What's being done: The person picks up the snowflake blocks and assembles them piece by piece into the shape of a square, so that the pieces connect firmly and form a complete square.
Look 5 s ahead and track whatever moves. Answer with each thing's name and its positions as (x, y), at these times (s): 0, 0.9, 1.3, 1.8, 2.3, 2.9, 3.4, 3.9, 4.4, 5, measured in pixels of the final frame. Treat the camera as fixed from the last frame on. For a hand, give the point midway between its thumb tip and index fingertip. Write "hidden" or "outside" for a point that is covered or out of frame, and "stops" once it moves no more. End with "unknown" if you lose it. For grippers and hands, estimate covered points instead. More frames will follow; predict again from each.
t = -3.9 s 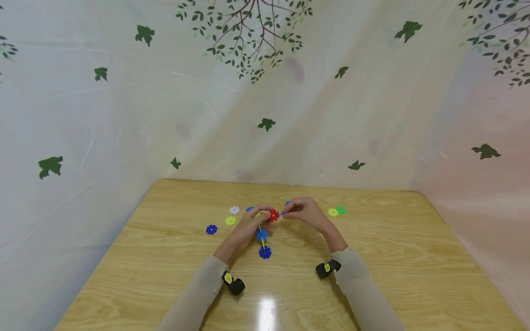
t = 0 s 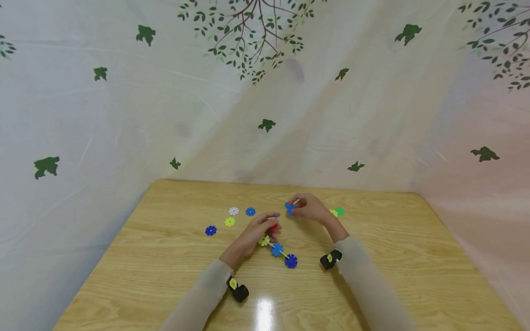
light blue snowflake block: (291, 211) (281, 210) (281, 210) (279, 211) (279, 213) stops
yellow snowflake block: (334, 212) (334, 212) (334, 212) (334, 212) (334, 212) (334, 212) (333, 213) (332, 214) (331, 213) (303, 214)
right hand: (290, 208) (282, 206) (281, 206) (280, 207) (280, 209) (279, 210) (303, 198) (330, 208) (331, 214) (305, 213)

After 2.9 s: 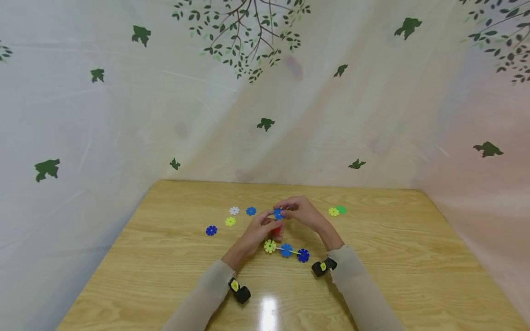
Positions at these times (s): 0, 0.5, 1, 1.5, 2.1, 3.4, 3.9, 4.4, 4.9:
yellow snowflake block: (334, 211) (333, 212) (333, 213) (332, 212) (303, 213) (284, 215) stops
right hand: (278, 209) (303, 197) (330, 207) (332, 213) (305, 212) (286, 216) stops

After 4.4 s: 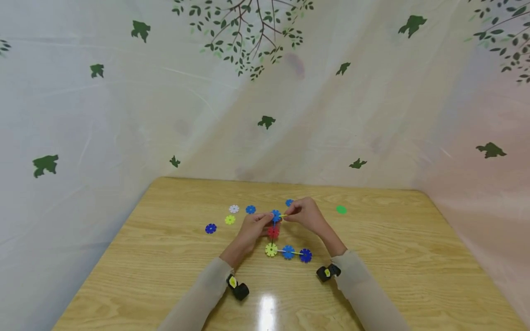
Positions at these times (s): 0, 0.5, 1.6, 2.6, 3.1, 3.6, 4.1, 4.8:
light blue snowflake block: (289, 202) (289, 202) (289, 202) (290, 204) (292, 207) (295, 212) (294, 213) (288, 216)
right hand: (285, 218) (285, 217) (293, 206) (289, 204) (291, 208) (295, 210) (295, 211) (289, 212)

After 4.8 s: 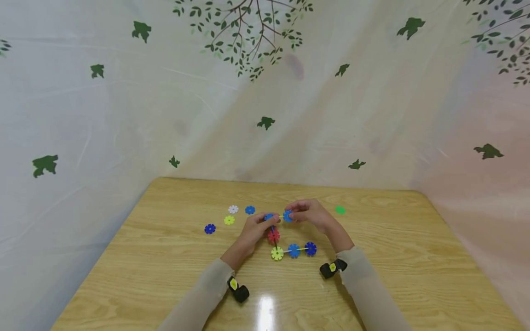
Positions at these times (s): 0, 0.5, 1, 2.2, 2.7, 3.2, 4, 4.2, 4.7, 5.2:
green snowflake block: (340, 211) (340, 211) (340, 211) (340, 211) (340, 211) (339, 210) (339, 209) (338, 210) (338, 211) (311, 214)
right hand: (288, 212) (287, 213) (287, 214) (285, 213) (284, 214) (309, 203) (336, 209) (336, 209) (335, 211) (312, 212)

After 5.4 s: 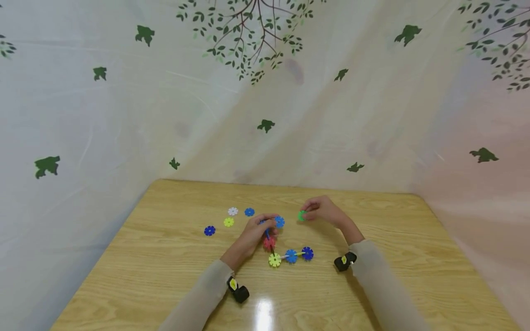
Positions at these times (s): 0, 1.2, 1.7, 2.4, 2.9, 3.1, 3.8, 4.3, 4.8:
multicolored snowflake block assembly: (272, 246) (271, 246) (271, 245) (270, 244) (270, 244) (271, 243) (269, 246) (265, 249) (260, 253)
dark blue snowflake block: (267, 234) (267, 234) (267, 234) (265, 232) (265, 232) (265, 232) (264, 234) (260, 238) (254, 242)
light blue snowflake block: (280, 222) (281, 222) (281, 222) (279, 220) (279, 220) (279, 219) (278, 222) (271, 225) (267, 228)
green snowflake block: (301, 216) (289, 219) (287, 219) (286, 217) (285, 216) (285, 216) (284, 218) (276, 222) (273, 224)
left hand: (278, 219) (279, 219) (278, 218) (279, 217) (278, 217) (278, 216) (278, 219) (274, 224) (270, 229)
right hand: (303, 214) (291, 219) (289, 218) (288, 217) (288, 217) (287, 217) (285, 218) (277, 212) (261, 208)

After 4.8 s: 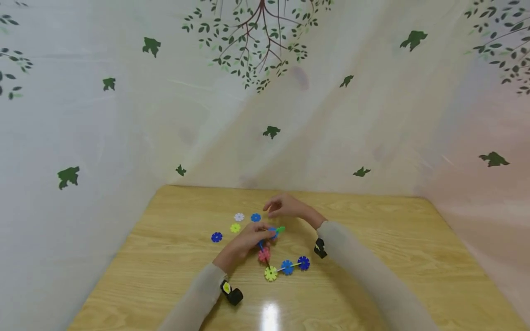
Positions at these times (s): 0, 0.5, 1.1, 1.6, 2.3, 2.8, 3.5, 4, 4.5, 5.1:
multicolored snowflake block assembly: (267, 258) (263, 261) (265, 260) (268, 257) (269, 254) (268, 256) (270, 254) (271, 255) (274, 257) (281, 265)
dark blue snowflake block: (261, 247) (259, 250) (260, 249) (262, 247) (263, 245) (262, 246) (264, 247) (264, 247) (268, 251) (273, 261)
light blue snowflake block: hidden hidden hidden hidden (262, 239) (261, 242) (260, 241) (261, 242) (263, 245) (264, 257)
yellow snowflake block: hidden hidden hidden hidden hidden hidden hidden hidden (268, 239) (268, 249)
light blue snowflake block: (256, 218) (255, 218) (276, 219) (287, 221) (287, 220) (285, 222) (285, 219) (284, 220) (286, 221) (279, 226)
left hand: (277, 234) (273, 237) (277, 233) (278, 230) (277, 226) (277, 227) (277, 223) (278, 222) (280, 222) (278, 227)
right hand: (268, 213) (255, 218) (276, 220) (287, 217) (288, 217) (286, 218) (285, 214) (286, 216) (286, 217) (279, 217)

